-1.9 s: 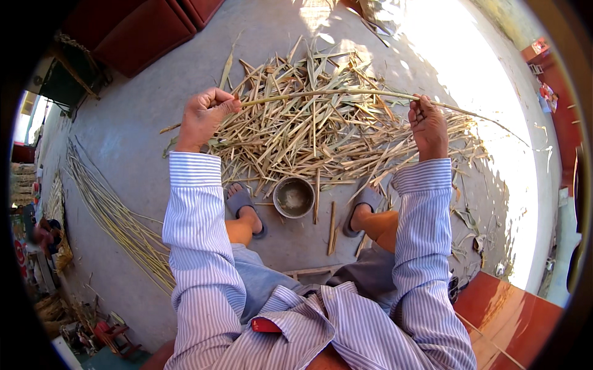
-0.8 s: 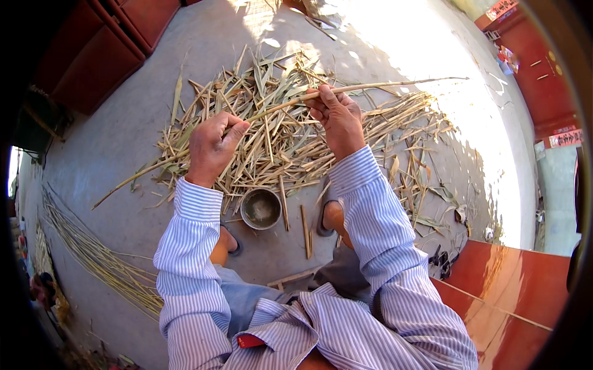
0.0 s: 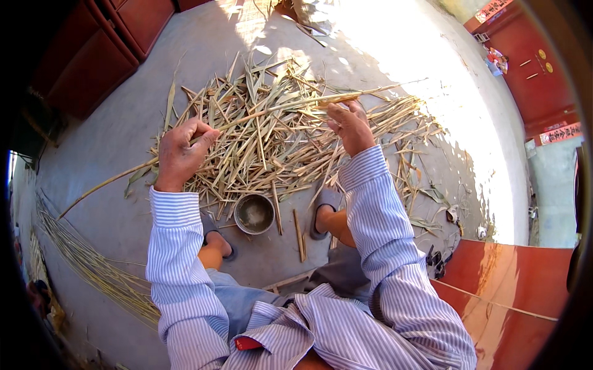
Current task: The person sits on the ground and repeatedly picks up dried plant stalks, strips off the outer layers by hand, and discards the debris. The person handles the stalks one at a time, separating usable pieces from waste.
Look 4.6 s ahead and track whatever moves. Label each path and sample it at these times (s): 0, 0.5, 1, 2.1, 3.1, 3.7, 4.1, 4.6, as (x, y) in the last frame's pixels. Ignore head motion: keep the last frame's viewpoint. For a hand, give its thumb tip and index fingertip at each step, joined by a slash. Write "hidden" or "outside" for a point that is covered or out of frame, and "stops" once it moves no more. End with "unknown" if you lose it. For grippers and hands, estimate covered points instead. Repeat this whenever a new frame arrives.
long dried reed stalk: (255, 115) (268, 117) (268, 117) (269, 115) (289, 95) (285, 98) (285, 102) (271, 114)
left hand: (215, 131)/(206, 133) (232, 134)/(226, 132) (247, 128)/(237, 127) (256, 127)/(246, 130) (247, 125)/(240, 137) (246, 127)/(235, 136) (241, 127)/(231, 131) (212, 147)/(201, 149)
right hand: (336, 102)/(333, 101) (313, 96)/(307, 98) (303, 96)/(299, 105) (295, 95)/(289, 102) (285, 100)/(279, 100) (279, 95)/(274, 102) (296, 90)/(292, 100) (345, 80)/(339, 83)

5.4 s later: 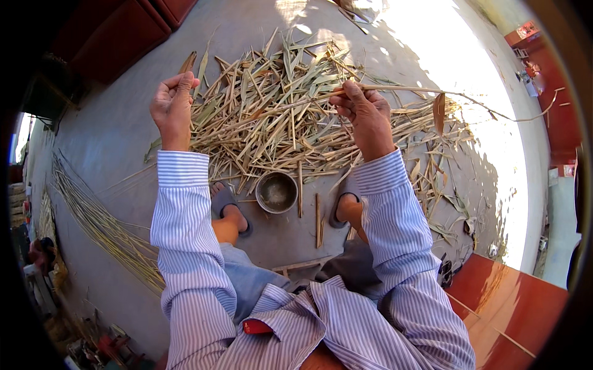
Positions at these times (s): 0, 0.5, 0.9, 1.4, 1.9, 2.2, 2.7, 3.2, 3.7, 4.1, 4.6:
long dried reed stalk: (320, 98) (329, 91) (346, 89) (367, 85) (385, 81) (366, 86) (335, 96) (337, 98) (352, 94) (353, 90) (333, 93)
left hand: (195, 74)/(191, 78) (273, 107)/(266, 96) (225, 75)/(225, 77) (272, 105)/(269, 104) (203, 80)/(204, 86) (276, 105)/(269, 98) (302, 110)/(297, 107) (314, 109)/(310, 108) (283, 118)/(277, 115) (263, 97)/(260, 99) (296, 107)/(287, 101)
right hand: (351, 81)/(345, 87) (368, 78)/(363, 84) (374, 77)/(369, 83) (373, 77)/(364, 83) (385, 76)/(378, 80) (374, 78)/(365, 81) (343, 87)/(336, 91) (339, 92)/(333, 93) (352, 86)/(346, 90) (349, 85)/(343, 88) (355, 84)/(347, 85)

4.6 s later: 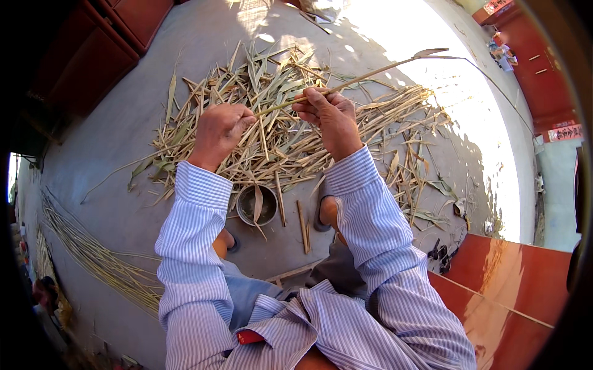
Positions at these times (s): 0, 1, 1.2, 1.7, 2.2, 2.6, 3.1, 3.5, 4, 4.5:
long dried reed stalk: (292, 102) (274, 91) (276, 88) (299, 105) (309, 94) (308, 91) (316, 85) (286, 91) (235, 126) (229, 91)
left hand: (257, 121)/(249, 116) (229, 126)/(221, 125) (223, 127)/(215, 127) (227, 145)/(219, 142) (275, 123)/(268, 118) (274, 110)/(267, 110) (235, 110)/(227, 109) (262, 107)/(251, 104) (272, 114)/(264, 115) (234, 95)/(223, 94)
right hand: (312, 89)/(306, 91) (339, 78)/(334, 86) (393, 84)/(387, 82) (359, 77)/(353, 66) (319, 85)/(310, 83) (306, 88)/(299, 88) (351, 76)/(342, 84) (366, 79)/(355, 81) (320, 86)/(311, 88) (376, 85)/(370, 89)

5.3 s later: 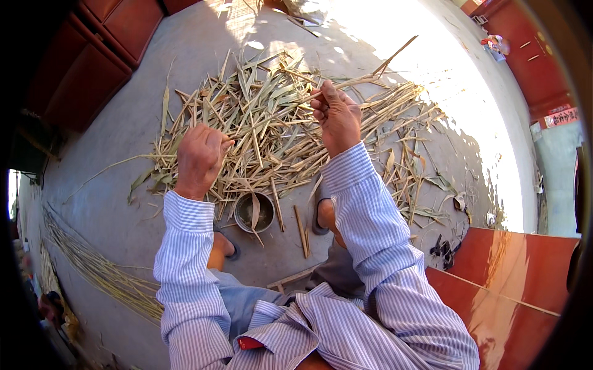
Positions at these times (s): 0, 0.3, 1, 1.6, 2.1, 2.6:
long dried reed stalk: (264, 117) (254, 113) (232, 106) (252, 115) (233, 119) (240, 127)
left hand: (231, 143)/(222, 140) (214, 136)/(203, 134) (190, 123)/(181, 126) (242, 124)/(233, 124) (209, 137)/(203, 141) (213, 150)/(207, 154)
right hand: (328, 83)/(321, 90) (314, 88)/(308, 90) (317, 88)/(317, 77) (294, 99)/(285, 96) (343, 78)/(334, 77) (297, 88)/(291, 93)

